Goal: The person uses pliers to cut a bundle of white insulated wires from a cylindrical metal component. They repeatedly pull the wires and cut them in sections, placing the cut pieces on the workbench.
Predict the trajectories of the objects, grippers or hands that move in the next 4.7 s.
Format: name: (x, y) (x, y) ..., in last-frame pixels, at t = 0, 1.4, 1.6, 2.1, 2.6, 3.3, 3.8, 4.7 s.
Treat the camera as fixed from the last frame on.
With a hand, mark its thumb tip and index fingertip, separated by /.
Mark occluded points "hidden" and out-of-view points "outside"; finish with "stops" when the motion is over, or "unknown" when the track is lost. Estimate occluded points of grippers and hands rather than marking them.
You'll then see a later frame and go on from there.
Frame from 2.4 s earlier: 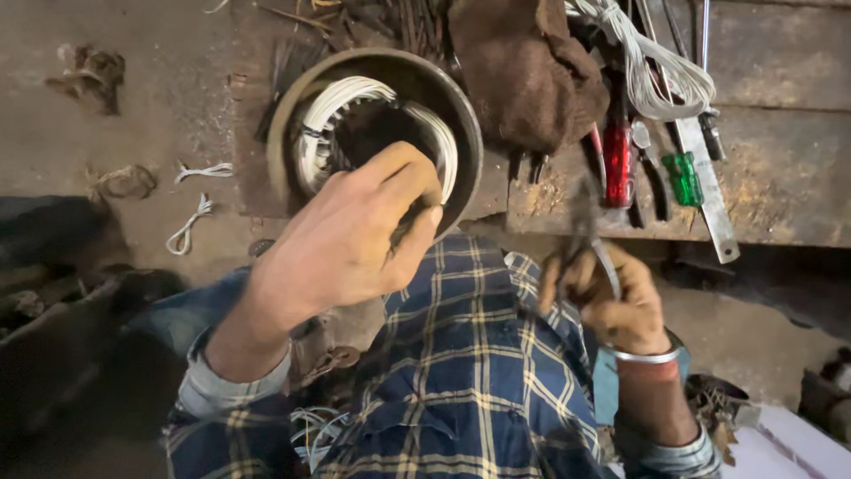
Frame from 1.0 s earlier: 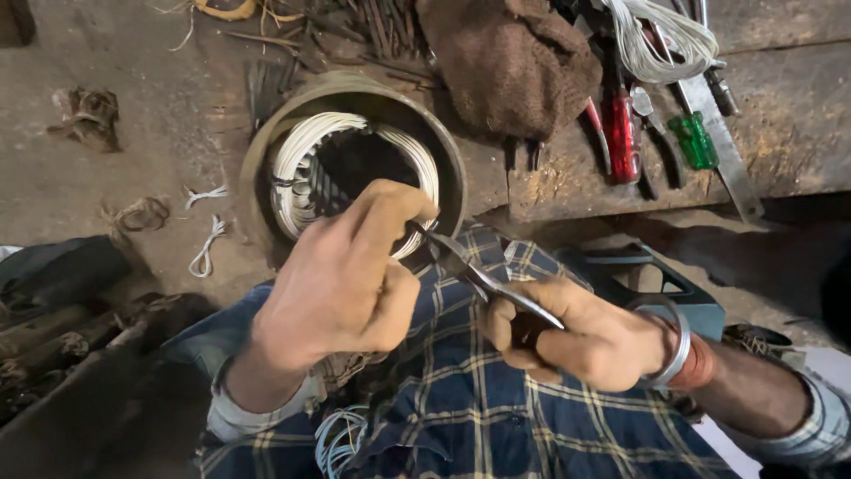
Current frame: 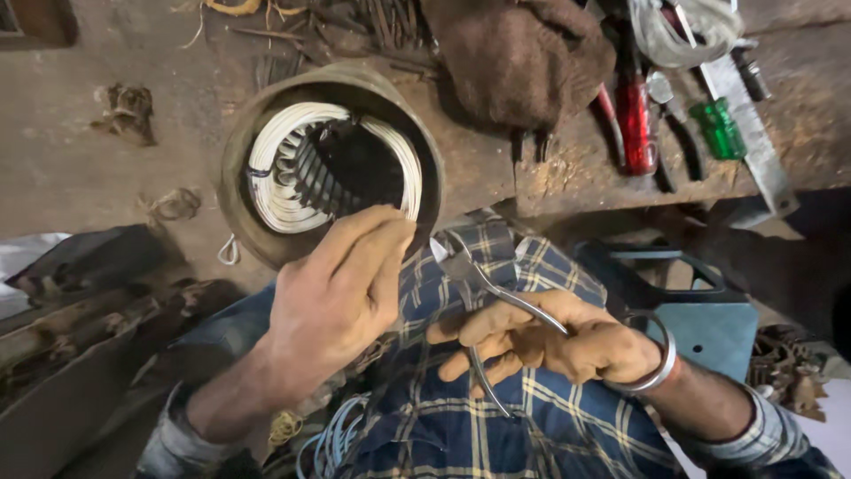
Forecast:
green cylindrical motor housing: (332, 166) (337, 163) (341, 166) (371, 149) (377, 135) (350, 147) (353, 145) (341, 160)
bare metal cutting pliers: (489, 303) hidden (484, 256) (568, 161) (548, 171) (535, 246) (508, 262) (505, 259)
white wire winding bundle: (406, 180) (407, 173) (409, 169) (428, 145) (438, 133) (420, 150) (423, 150) (413, 163)
left hand: (404, 243)/(409, 226) (368, 256)/(378, 190) (395, 253)/(405, 196) (441, 215)/(438, 192) (404, 159)/(409, 166) (422, 215)/(405, 148) (422, 218)/(407, 151) (409, 235)/(395, 160)
right hand: (568, 378)/(469, 341) (509, 288)/(492, 269) (513, 271)/(503, 255) (632, 228)/(570, 158) (606, 263)/(533, 187) (627, 347)/(507, 260) (626, 329)/(493, 278) (566, 328)/(526, 309)

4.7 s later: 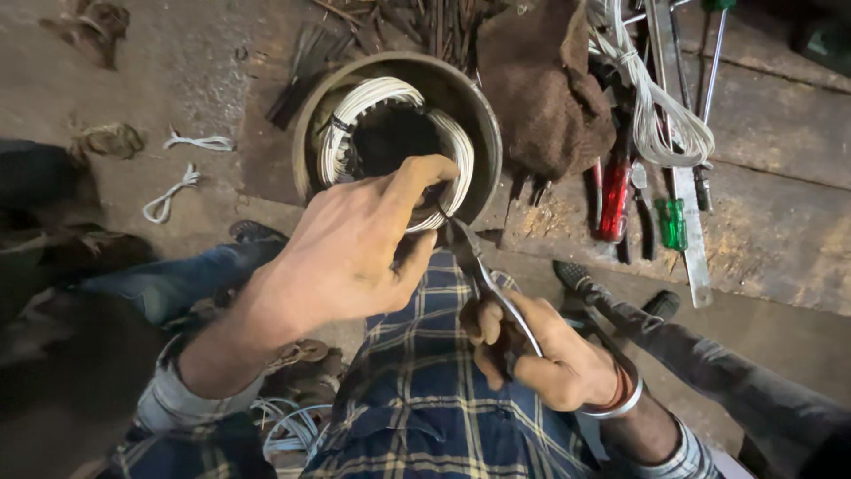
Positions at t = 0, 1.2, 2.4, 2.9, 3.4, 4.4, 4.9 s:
bare metal cutting pliers: (485, 286) (503, 286) (507, 273) (505, 277) (595, 246) (552, 211) (552, 211)
white wire winding bundle: (457, 173) (462, 164) (460, 169) (459, 171) (458, 172) (450, 148) (427, 147)
left hand: (428, 234)/(447, 165) (439, 223)/(449, 209) (429, 229)/(452, 189) (416, 243)/(444, 171) (452, 215)/(446, 180) (453, 198)/(406, 102) (429, 187)/(378, 136)
right hand: (523, 361)/(494, 335) (571, 349)/(473, 309) (528, 298)/(503, 308) (522, 295)/(504, 292) (588, 253)/(572, 226) (475, 186)/(480, 51) (455, 134)/(441, 52)

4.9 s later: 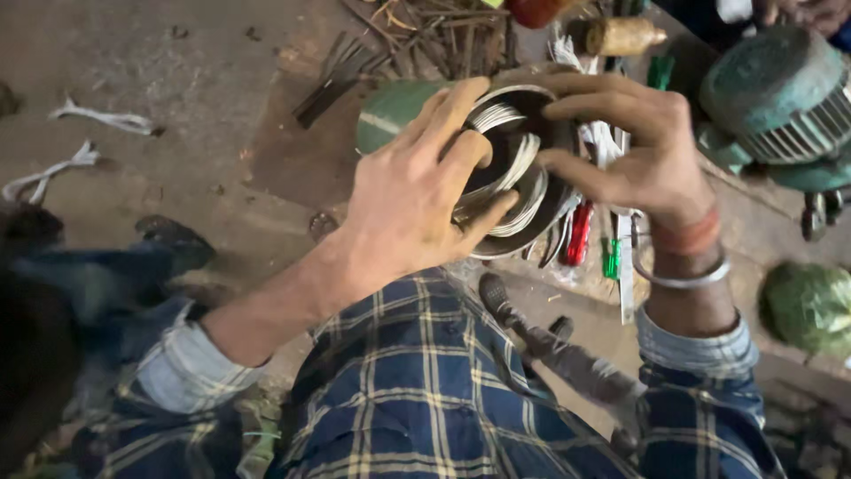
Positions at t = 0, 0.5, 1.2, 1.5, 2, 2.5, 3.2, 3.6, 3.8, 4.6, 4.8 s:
green cylindrical motor housing: (479, 162) (499, 155) (496, 153) (493, 155) (487, 149) (479, 155) (487, 158) (495, 158) stops
white wire winding bundle: (512, 170) (501, 151) (505, 147) (511, 155) (526, 154) (524, 160) (493, 153) (493, 166) (500, 157) (500, 152) (507, 148)
left hand: (503, 203)/(471, 154) (496, 171)/(484, 126) (496, 173)/(469, 162) (500, 184)/(477, 164) (510, 183)/(489, 160) (515, 193)/(493, 167) (472, 195)/(466, 156) (474, 224)/(472, 172) (475, 204)/(468, 174) (483, 197)/(462, 172) (500, 174)/(474, 155)
right hand: (538, 164)/(550, 101) (542, 199)/(562, 78) (563, 186)/(549, 166) (555, 157)/(561, 141) (573, 171)/(567, 163) (666, 227)/(553, 190) (574, 230)/(577, 172) (577, 200)/(577, 177) (541, 190)/(535, 168) (520, 208)/(519, 197) (530, 224)/(513, 200)

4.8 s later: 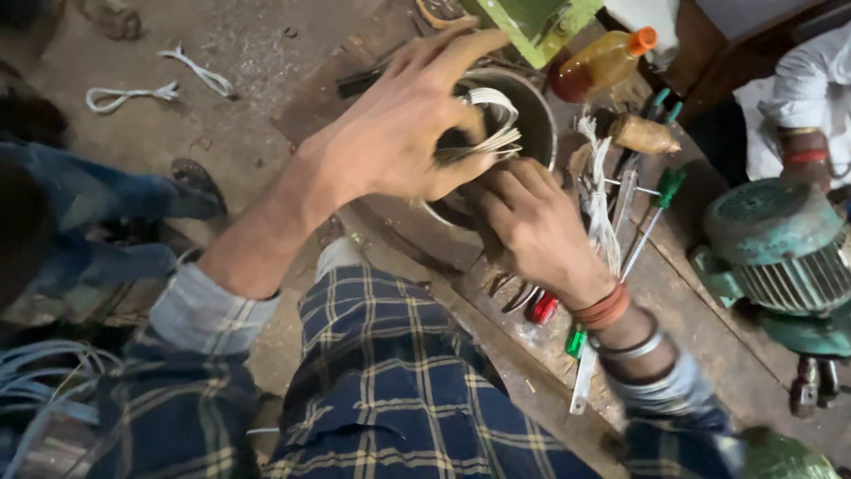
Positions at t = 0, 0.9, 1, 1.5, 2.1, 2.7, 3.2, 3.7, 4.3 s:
green cylindrical motor housing: (481, 149) (464, 151) (466, 146) (437, 151) (425, 144) (452, 148) (453, 151) (460, 155) (457, 145)
large red-handled pliers: hidden hidden hidden hidden hidden (570, 168) (556, 168) (574, 242) (519, 255)
brown cloth: (574, 166) (574, 166) (574, 166) (574, 166) (536, 184) (666, 284) (653, 300) stops
white wire winding bundle: (489, 144) (464, 164) (462, 166) (450, 176) (418, 187) (455, 193) (467, 182) (479, 185) (478, 177)
left hand: (476, 163)/(460, 142) (536, 147)/(500, 158) (540, 143)/(495, 159) (463, 193)/(437, 158) (428, 197)/(388, 178) (460, 205)/(423, 182) (489, 191)/(446, 178) (478, 171)/(462, 180) (477, 169)/(461, 166)
right hand: (493, 229)/(482, 196) (472, 229)/(491, 225) (473, 230)/(489, 218) (618, 330)/(617, 326) (506, 228)/(558, 193) (625, 282)/(655, 276) (485, 175)/(515, 196) (543, 359)/(541, 255) (506, 331)/(442, 255)

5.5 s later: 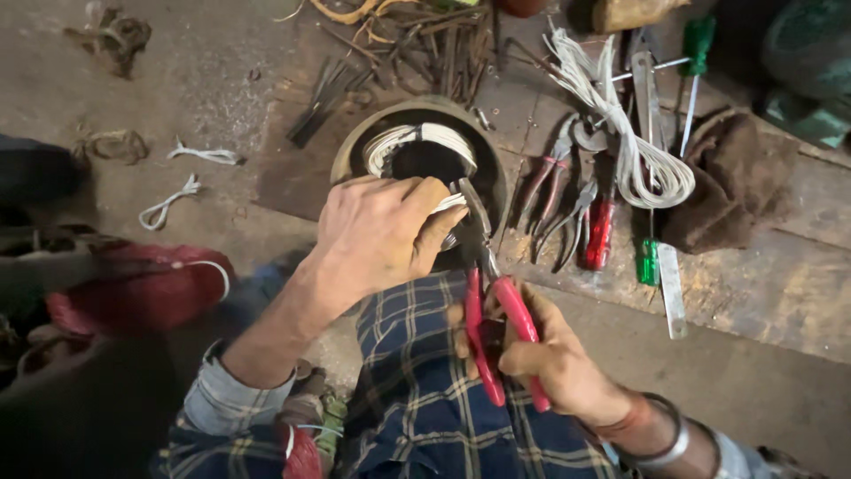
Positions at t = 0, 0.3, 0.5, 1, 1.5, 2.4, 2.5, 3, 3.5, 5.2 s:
green cylindrical motor housing: (420, 180) (439, 184) (437, 180) (418, 157) (422, 156) (395, 142) (394, 150) (415, 146) (424, 144) (446, 171)
large red-handled pliers: (492, 290) (527, 289) (519, 280) (513, 320) (500, 327) (465, 246) (473, 247) (476, 269) (451, 250) hidden
white wire winding bundle: (449, 204) (463, 231) (455, 235) (475, 276) (462, 281) (415, 188) (416, 187) (442, 176) (403, 175) (469, 248)
left hand: (462, 212)/(438, 208) (473, 244)/(441, 232) (459, 244)/(424, 226) (408, 235)/(399, 218) (434, 257)/(388, 237) (409, 216)/(373, 188) (416, 211)/(382, 184) (466, 170)/(442, 164) (447, 171)/(414, 154) (426, 242)/(452, 209)
right hand: (515, 368)/(479, 309) (541, 372)/(504, 336) (529, 363)/(543, 368) (530, 358)/(528, 304) (529, 377)/(524, 331) (486, 368)/(435, 296) (491, 362)/(434, 278) (460, 342)/(418, 292) (428, 358)/(391, 276) (520, 308)/(556, 315)

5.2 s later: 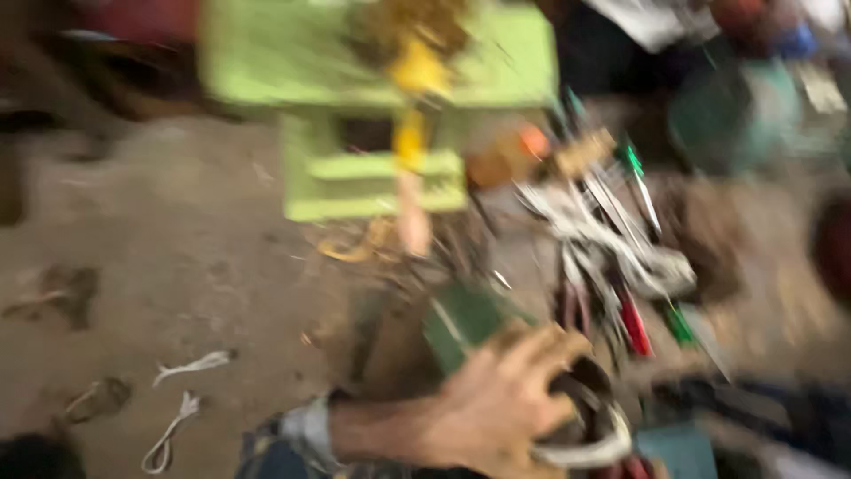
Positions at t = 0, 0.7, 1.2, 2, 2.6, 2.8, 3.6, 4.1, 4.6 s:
green cylindrical motor housing: (525, 373) (530, 408) (548, 410) (514, 404) (513, 381) (533, 403) (518, 390) (510, 377) (521, 399)
large red-handled pliers: hidden (552, 452) (529, 454) (601, 458) outside outside (571, 448) (560, 448) (637, 470)
white wire winding bundle: (592, 446) (547, 405) (538, 403) (515, 461) outside outside (537, 387) (526, 388) outside
left hand: (550, 454)/(551, 408) (521, 428)/(535, 387) (583, 420)/(576, 369) (558, 377)/(537, 349) (560, 393)/(557, 371) (584, 374)/(580, 362) (540, 421)/(522, 316) (541, 413)/(525, 314) (585, 382)/(559, 362)
right hand: (609, 430)/(642, 423) outside outside outside outside outside/(593, 469) outside/(550, 445) outside outside

